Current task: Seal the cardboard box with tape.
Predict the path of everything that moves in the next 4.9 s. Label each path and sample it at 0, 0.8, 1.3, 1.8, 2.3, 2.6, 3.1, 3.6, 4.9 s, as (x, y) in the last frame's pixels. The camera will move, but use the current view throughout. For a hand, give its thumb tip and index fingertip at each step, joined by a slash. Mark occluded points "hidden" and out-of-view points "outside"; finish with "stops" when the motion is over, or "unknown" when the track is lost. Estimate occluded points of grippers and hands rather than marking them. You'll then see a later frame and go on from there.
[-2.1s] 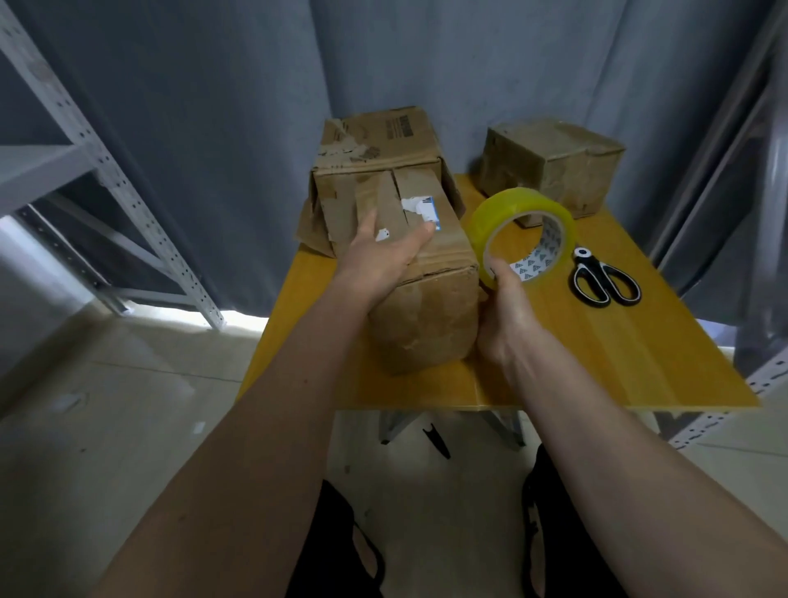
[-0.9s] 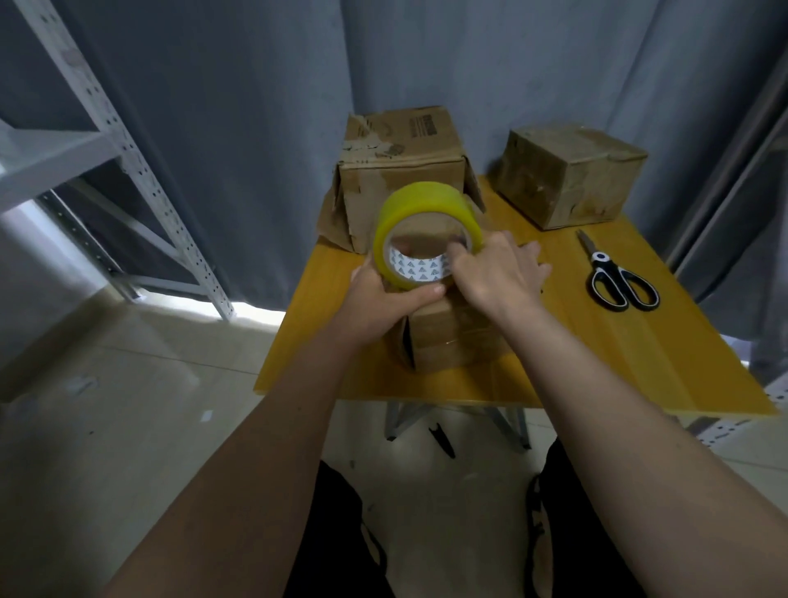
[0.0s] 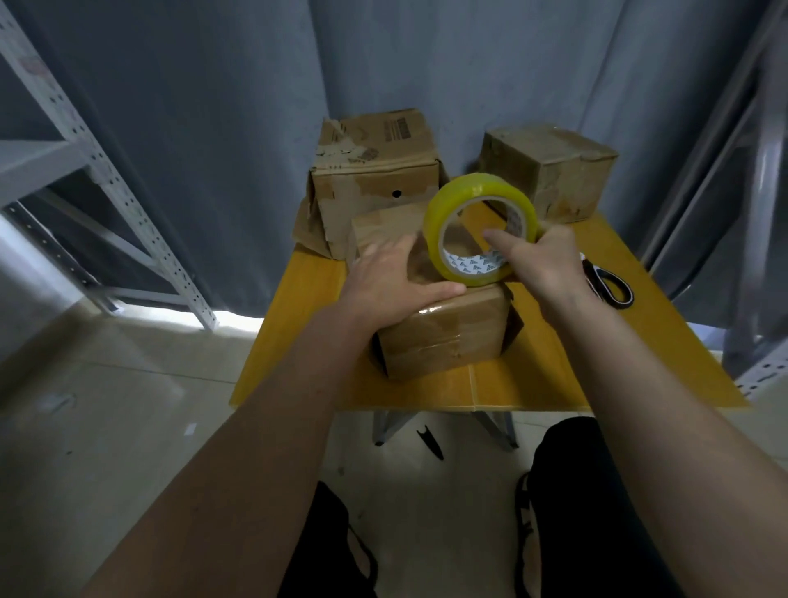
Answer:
small taped cardboard box: (433, 300) (436, 296) (435, 296) (432, 295) (432, 294) (432, 293) (432, 292) (427, 292) (449, 277)
yellow tape roll: (480, 229) (509, 223) (515, 228) (533, 235) (532, 239) (536, 233) (537, 253) (537, 266) (439, 195)
left hand: (464, 284)/(422, 231) (467, 284)/(437, 235) (497, 280)/(451, 242) (492, 281)/(444, 224) (493, 279)/(448, 233) (495, 276)/(450, 231) (497, 276)/(452, 234) (433, 251)/(353, 238) (460, 261)/(419, 203)
right hand: (478, 228)/(489, 236) (508, 218)/(514, 230) (509, 229)/(510, 239) (517, 244)/(525, 252) (517, 248)/(506, 266) (514, 252)/(506, 257) (513, 268)/(510, 274) (510, 285)/(509, 286) (446, 210)/(480, 204)

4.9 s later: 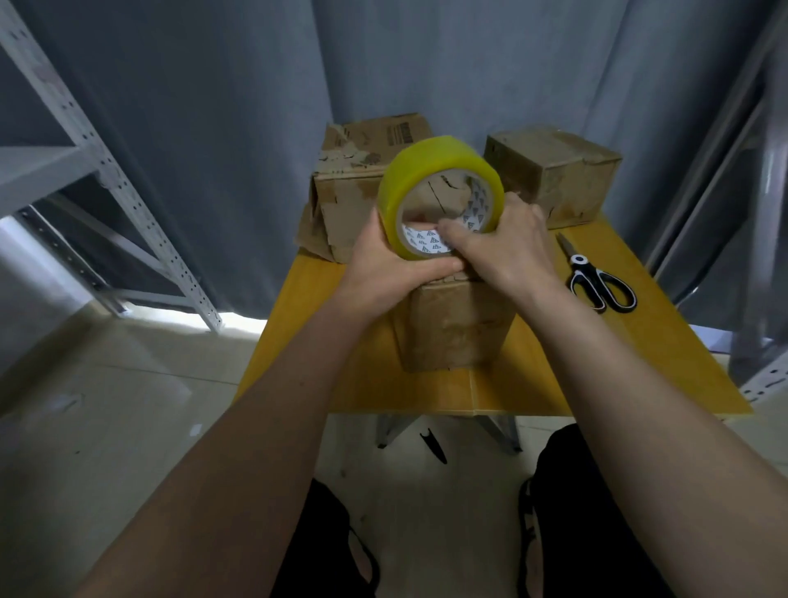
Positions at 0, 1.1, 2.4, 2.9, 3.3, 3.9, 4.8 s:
small taped cardboard box: (449, 281) (453, 279) (432, 276) (447, 293) (444, 299) (442, 290) (438, 306)
yellow tape roll: (440, 200) (520, 199) (530, 247) (459, 223) (470, 233) (517, 225) (514, 214)
left hand: (459, 266)/(419, 207) (502, 259)/(464, 236) (467, 261)/(427, 218) (453, 282)/(399, 243) (444, 302)/(407, 247) (447, 302)/(412, 248) (491, 285)/(464, 270)
right hand: (446, 215)/(480, 208) (531, 179)/(520, 209) (484, 263)/(468, 278) (471, 222)/(479, 244) (483, 214)/(477, 233) (533, 208)/(539, 205) (496, 219)/(512, 223)

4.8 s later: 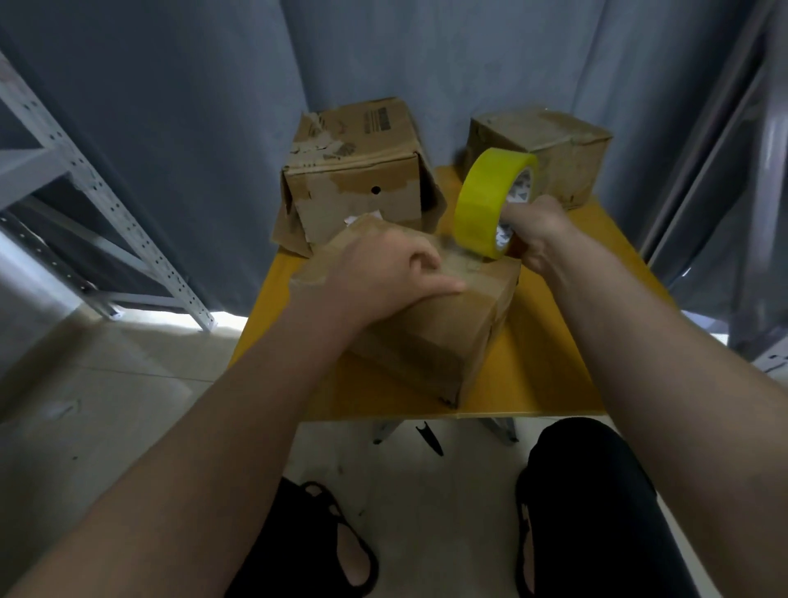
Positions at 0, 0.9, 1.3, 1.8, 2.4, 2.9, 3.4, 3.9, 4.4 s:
small taped cardboard box: (412, 308) (421, 321) (427, 317) (431, 312) stops
yellow tape roll: (495, 203) (507, 212) (503, 200) (472, 184) (457, 171) (455, 171) (454, 169) (452, 163) (448, 160)
black-and-white scissors: (529, 261) (529, 261) (529, 261) (529, 261) (570, 280) (628, 280) (581, 287) (573, 277) (568, 261)
left hand: (467, 285)/(440, 268) (501, 280)/(475, 214) (481, 272)/(460, 174) (510, 247)/(462, 175) (507, 238)/(472, 194) (506, 221)/(473, 184) (501, 218)/(473, 184) (495, 212)/(471, 183) (493, 209)/(467, 180)
right hand: (475, 210)/(494, 213) (554, 240)/(546, 188) (492, 184)/(492, 176) (506, 191)/(495, 153) (568, 297)/(587, 298) (593, 315)/(609, 299) (565, 315)/(573, 288) (557, 307)/(572, 278) (552, 290)/(564, 265)

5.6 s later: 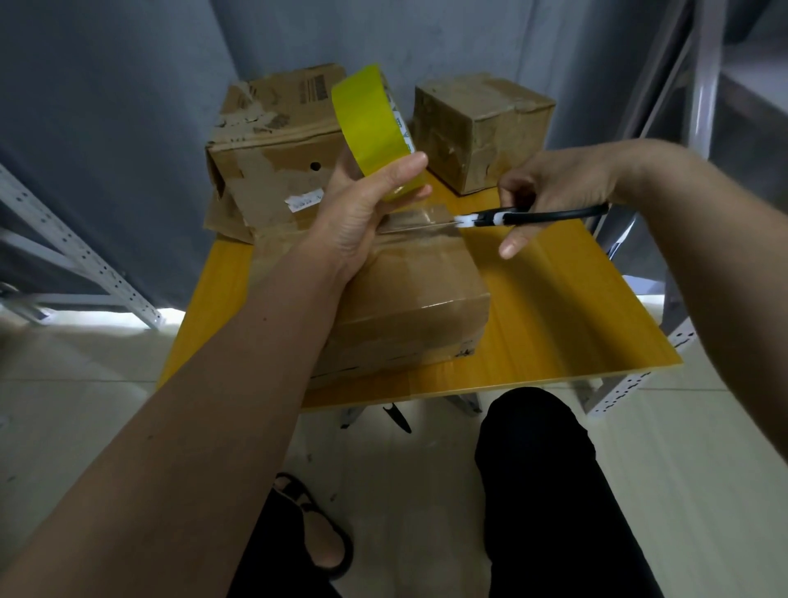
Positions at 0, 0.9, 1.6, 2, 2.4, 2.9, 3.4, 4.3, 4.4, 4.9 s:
yellow tape roll: (374, 122) (374, 122) (343, 121) (346, 122) (345, 122) (298, 101) (213, 122) (182, 213) (189, 211) (194, 208)
black-and-white scissors: (499, 217) (488, 207) (524, 194) (496, 264) stops
left hand: (426, 169)/(404, 141) (426, 169)/(400, 140) (398, 153)/(374, 129) (399, 152)/(375, 132) (397, 151)/(379, 137) (355, 130)/(348, 118) (282, 171)/(265, 137) (243, 229)/(226, 204) (248, 227)/(227, 198) (253, 231)/(234, 202)
right hand: (501, 255)/(510, 230) (487, 245)/(499, 220) (503, 217)/(544, 209) (475, 187)/(483, 179) (396, 227)/(398, 202) (414, 171)/(387, 147) (297, 212)/(300, 197) (311, 275)/(287, 289) (312, 275)/(288, 295) (298, 295)/(311, 285)

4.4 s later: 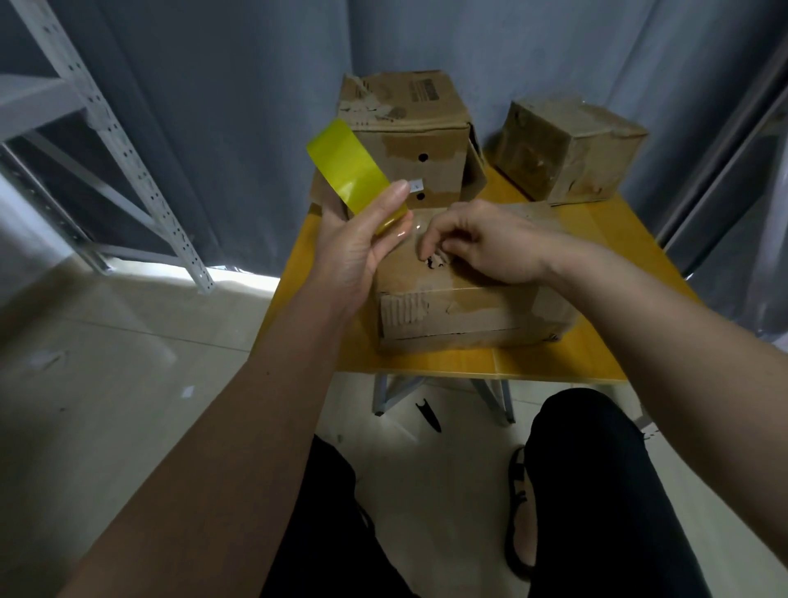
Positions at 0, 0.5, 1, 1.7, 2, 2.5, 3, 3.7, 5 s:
yellow tape roll: (352, 173) (356, 170) (350, 173) (349, 173) (347, 174) (360, 164) (487, 173) (491, 132) (472, 222)
left hand: (409, 191)/(374, 168) (409, 196)/(380, 173) (404, 198)/(373, 176) (402, 194)/(378, 175) (401, 195)/(374, 176) (415, 181)/(387, 166) (454, 275)/(437, 163) (426, 233)/(446, 215) (411, 210)/(408, 211)
right hand: (439, 245)/(417, 260) (425, 261)/(439, 254) (442, 247)/(437, 234) (429, 258)/(432, 248) (456, 242)/(451, 223) (449, 258)/(436, 250) (459, 164)/(457, 137) (488, 134)/(499, 100) (448, 273)/(456, 219)

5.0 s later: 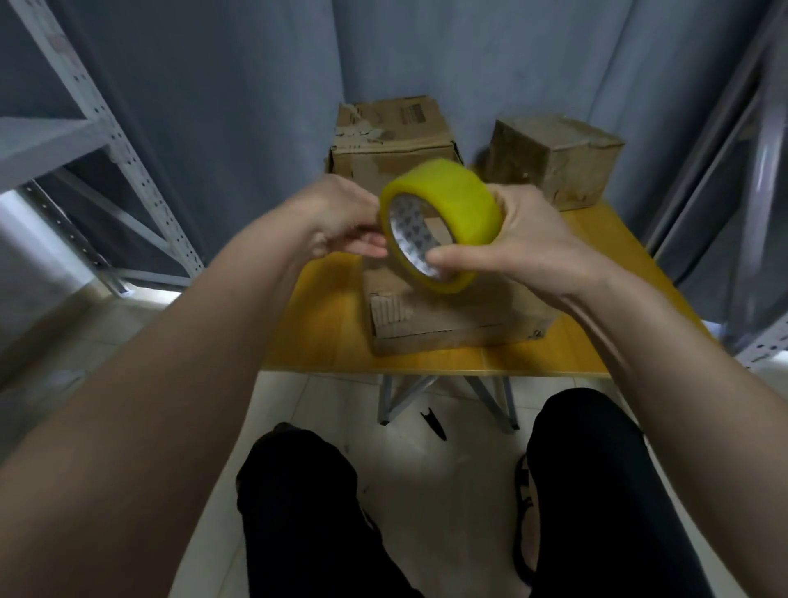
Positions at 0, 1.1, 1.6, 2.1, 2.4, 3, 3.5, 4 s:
small taped cardboard box: (461, 290) (461, 270) (459, 268) (421, 270) (413, 268) (411, 269) (416, 272) (431, 248)
yellow tape roll: (440, 226) (432, 301) (453, 309) (497, 285) (498, 285) (497, 280) (497, 320) (514, 227)
left hand: (395, 220)/(392, 221) (424, 242)/(423, 239) (402, 227)/(387, 221) (417, 234)/(415, 203) (447, 311)/(420, 235) (451, 321)/(438, 245) (446, 329)/(415, 242) (454, 241)/(399, 217)
right hand: (419, 269)/(429, 225) (405, 259)/(388, 284) (422, 268)/(412, 302) (479, 229)/(492, 255) (483, 229)/(502, 260) (496, 301)/(512, 272) (499, 335)/(515, 312) (480, 249)/(486, 264)

